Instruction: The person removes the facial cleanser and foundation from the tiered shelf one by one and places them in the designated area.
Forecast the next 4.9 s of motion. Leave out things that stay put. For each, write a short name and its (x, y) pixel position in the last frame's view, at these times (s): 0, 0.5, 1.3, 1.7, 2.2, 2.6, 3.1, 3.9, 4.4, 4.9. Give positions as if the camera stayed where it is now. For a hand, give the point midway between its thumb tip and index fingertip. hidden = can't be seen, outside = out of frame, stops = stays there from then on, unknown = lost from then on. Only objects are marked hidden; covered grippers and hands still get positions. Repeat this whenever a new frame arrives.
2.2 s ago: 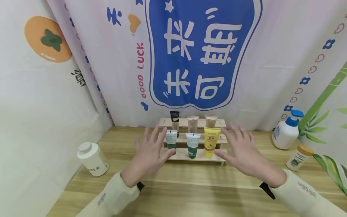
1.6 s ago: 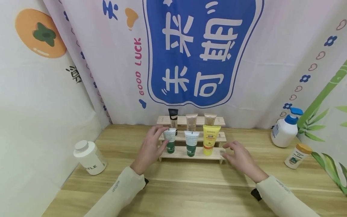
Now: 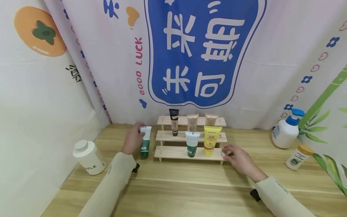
green and white cleanser tube: (192, 144) (192, 144) (192, 144) (192, 144) (192, 144) (192, 144) (192, 145) (168, 139) (141, 137) (138, 144)
left hand: (140, 128) (146, 131) (143, 133) (150, 129) (182, 134) (186, 135) (187, 137) (160, 131) (136, 125) (133, 132)

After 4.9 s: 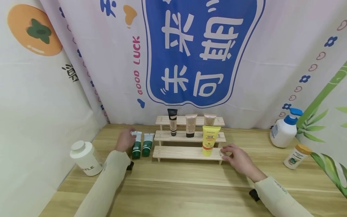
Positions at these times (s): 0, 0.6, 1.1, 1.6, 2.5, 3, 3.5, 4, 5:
yellow cleanser tube: (209, 140) (209, 140) (209, 140) (209, 140) (210, 141) (205, 141) (175, 137) (133, 128) (128, 143)
left hand: (131, 132) (133, 134) (133, 128) (172, 135) (204, 134) (200, 133) (168, 128) (128, 117) (121, 133)

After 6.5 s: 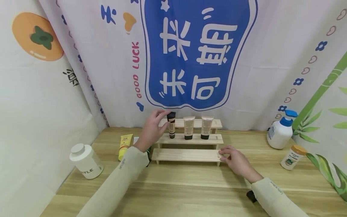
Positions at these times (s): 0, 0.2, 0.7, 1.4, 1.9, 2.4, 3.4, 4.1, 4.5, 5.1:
slim black and beige foundation tube: (172, 125) (172, 125) (167, 128) (145, 157) (139, 181) (138, 180) stops
beige foundation tube with black cap: (189, 128) (189, 128) (189, 128) (189, 128) (189, 128) (189, 128) (189, 128) (189, 128) (189, 128) (168, 132)
left hand: (166, 117) (166, 118) (161, 120) (143, 143) (141, 165) (139, 166) (153, 138) (183, 122) (184, 122) (163, 124)

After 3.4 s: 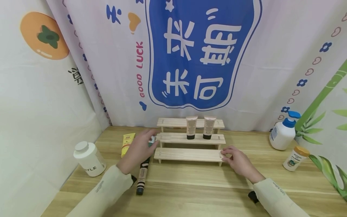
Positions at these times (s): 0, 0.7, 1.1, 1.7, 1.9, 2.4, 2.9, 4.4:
beige foundation tube with black cap: (191, 128) (191, 128) (191, 128) (172, 131) (159, 134) (132, 153) (129, 175) (132, 175)
left hand: (156, 137) (186, 121) (187, 121) (166, 123) (154, 125) (130, 139) (129, 160) (132, 165)

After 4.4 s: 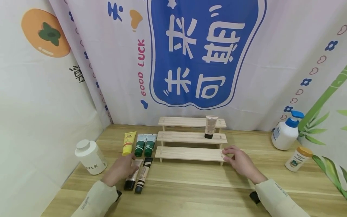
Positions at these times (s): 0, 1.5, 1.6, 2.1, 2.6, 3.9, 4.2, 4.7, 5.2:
beige foundation tube with black cap: (210, 127) (210, 127) (210, 127) (211, 127) (209, 130) (119, 159) (115, 175) stops
left hand: (133, 163) (194, 122) (199, 121) (206, 121) (205, 124) (117, 145) (116, 158) (116, 163) (118, 164)

